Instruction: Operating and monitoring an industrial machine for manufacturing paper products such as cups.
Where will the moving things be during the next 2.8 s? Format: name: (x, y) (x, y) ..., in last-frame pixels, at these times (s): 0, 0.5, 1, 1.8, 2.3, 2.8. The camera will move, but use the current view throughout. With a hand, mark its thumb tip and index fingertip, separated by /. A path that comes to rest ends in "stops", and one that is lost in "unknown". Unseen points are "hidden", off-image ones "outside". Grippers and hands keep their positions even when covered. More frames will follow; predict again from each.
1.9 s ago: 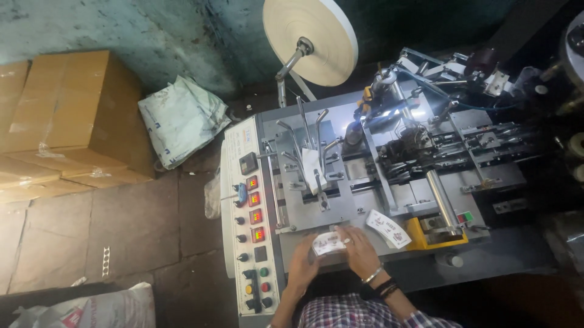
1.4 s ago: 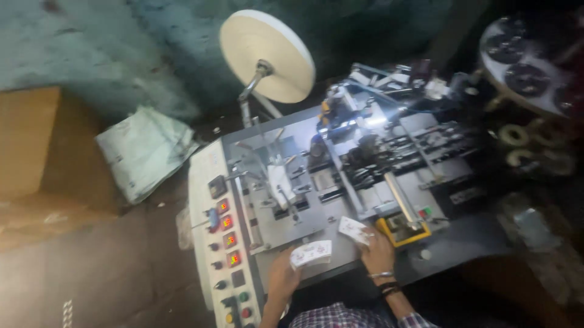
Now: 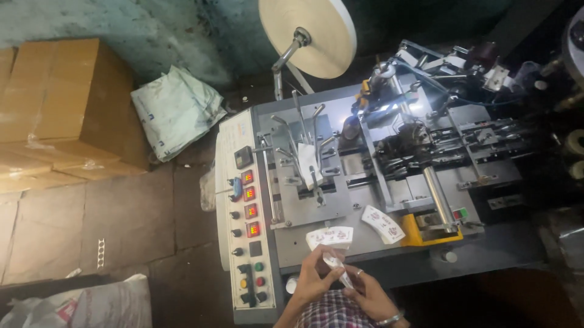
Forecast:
thin bunch of paper cup blanks: (339, 270) (331, 254) hidden hidden hidden hidden
thin bunch of paper cup blanks: hidden hidden (375, 221) (340, 267) (325, 263) hidden
left hand: (342, 270)/(336, 257) (325, 260)/(319, 240) (319, 253)/(310, 228) (338, 262)/(333, 258) unknown
right hand: (344, 290)/(342, 268) (341, 266)/(346, 250) (373, 238)/(383, 222) (348, 280)/(345, 260) (337, 264)/(337, 259) (361, 229)/(371, 212)

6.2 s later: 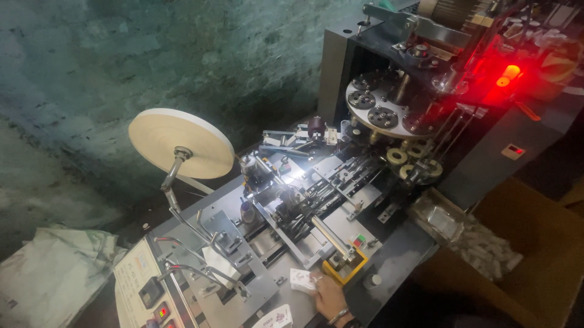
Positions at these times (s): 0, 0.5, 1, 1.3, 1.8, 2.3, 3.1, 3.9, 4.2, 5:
thick stack of printed paper cup blanks: (274, 320) (274, 320) (274, 320) (274, 320) outside outside outside outside outside outside
small stack of printed paper cup blanks: (304, 282) (304, 282) (304, 282) (304, 282) (304, 282) (304, 282) (304, 282) (304, 292) (309, 307) outside
thin bunch of paper cup blanks: (303, 279) (297, 313) outside outside hidden hidden hidden hidden hidden hidden
thin bunch of paper cup blanks: hidden hidden hidden hidden hidden (307, 282) outside hidden hidden hidden

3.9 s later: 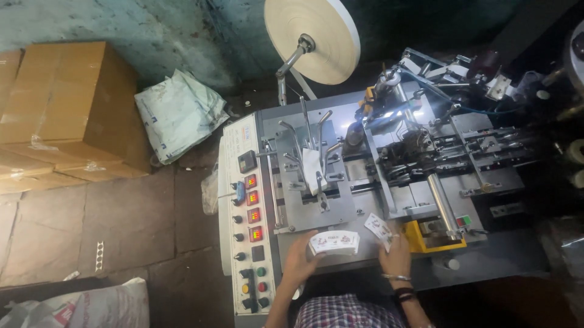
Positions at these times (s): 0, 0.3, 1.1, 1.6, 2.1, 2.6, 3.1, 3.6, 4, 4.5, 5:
thick stack of printed paper cup blanks: (334, 242) (334, 242) (333, 241) (333, 241) (335, 246) (343, 256) (367, 252) (376, 247) (375, 245) (372, 244) (368, 244)
small stack of printed paper cup blanks: (380, 230) (376, 243) (351, 274) (337, 267) hidden hidden hidden hidden hidden hidden hidden
left hand: (324, 256)/(314, 232) (325, 257)/(310, 230) (353, 267)/(350, 260) (337, 264)/(336, 253) (328, 256)/(322, 235) (339, 280)/(330, 243) (355, 269)/(356, 232) (377, 263)/(373, 229) (375, 260)/(367, 227) (371, 260)/(361, 220) (371, 264)/(364, 220)
right hand: (373, 242)/(385, 226) (381, 258)/(392, 241) (358, 287)/(355, 266) (348, 279)/(351, 267) (341, 257)/(342, 231) (351, 282)/(341, 237) (374, 274)/(373, 242) (380, 264)/(408, 230) (380, 255)/(406, 227) (364, 253)/(387, 227) (365, 264)/(380, 224)

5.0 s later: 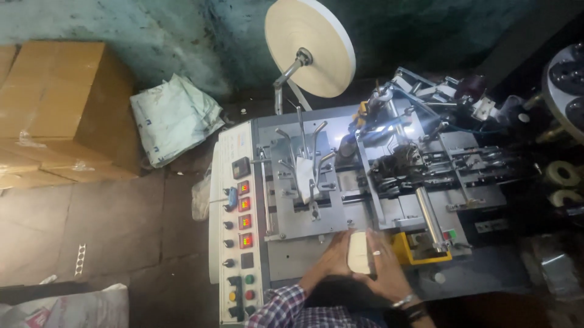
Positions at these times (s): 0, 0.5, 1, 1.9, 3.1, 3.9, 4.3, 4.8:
thick stack of printed paper cup blanks: (360, 252) (361, 256) (362, 255) (352, 294) (370, 264) (355, 285) (368, 251) (368, 252)
left hand: (362, 273)/(356, 229) (360, 275)/(354, 231) (362, 277)/(356, 229) (351, 290)/(362, 259) (379, 273)/(372, 251) (348, 281)/(358, 234) (352, 270)/(360, 232) (364, 268)/(360, 233)
right hand: (356, 272)/(372, 232) (370, 240)/(369, 234) (371, 240)/(370, 229) (350, 320)/(354, 292) (351, 285)/(357, 267) (364, 311)/(366, 274) (374, 273)/(383, 243) (380, 273)/(389, 251)

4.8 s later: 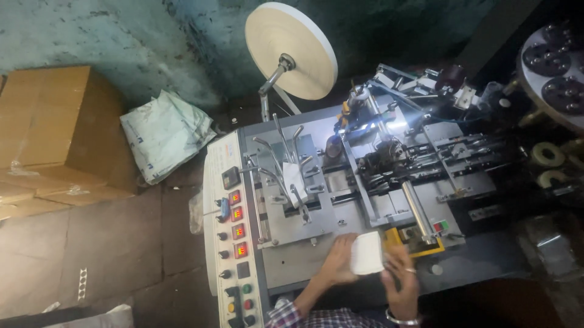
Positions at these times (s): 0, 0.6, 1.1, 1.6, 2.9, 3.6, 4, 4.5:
thick stack of printed paper cup blanks: (367, 253) (364, 274) (335, 172) (292, 162) (292, 175) stops
left hand: (364, 270)/(357, 234) (352, 282)/(356, 251) (280, 134)/(275, 102) (280, 135)/(283, 133) (302, 208)/(295, 208) (312, 265)/(308, 261) (316, 262)/(303, 253) (313, 246)/(304, 242)
right hand: (380, 274)/(387, 251) (407, 265)/(380, 270) (353, 197)/(338, 179) (303, 170)/(302, 174) (310, 248)/(325, 252) (308, 251)/(317, 250) (355, 286)/(358, 283) (447, 262)/(450, 249)

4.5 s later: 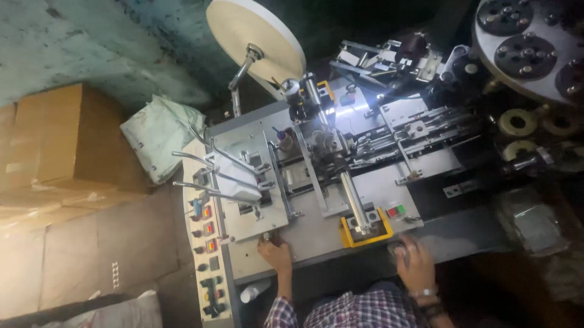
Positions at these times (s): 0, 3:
left hand: (279, 239)/(271, 236) (281, 249)/(264, 246)

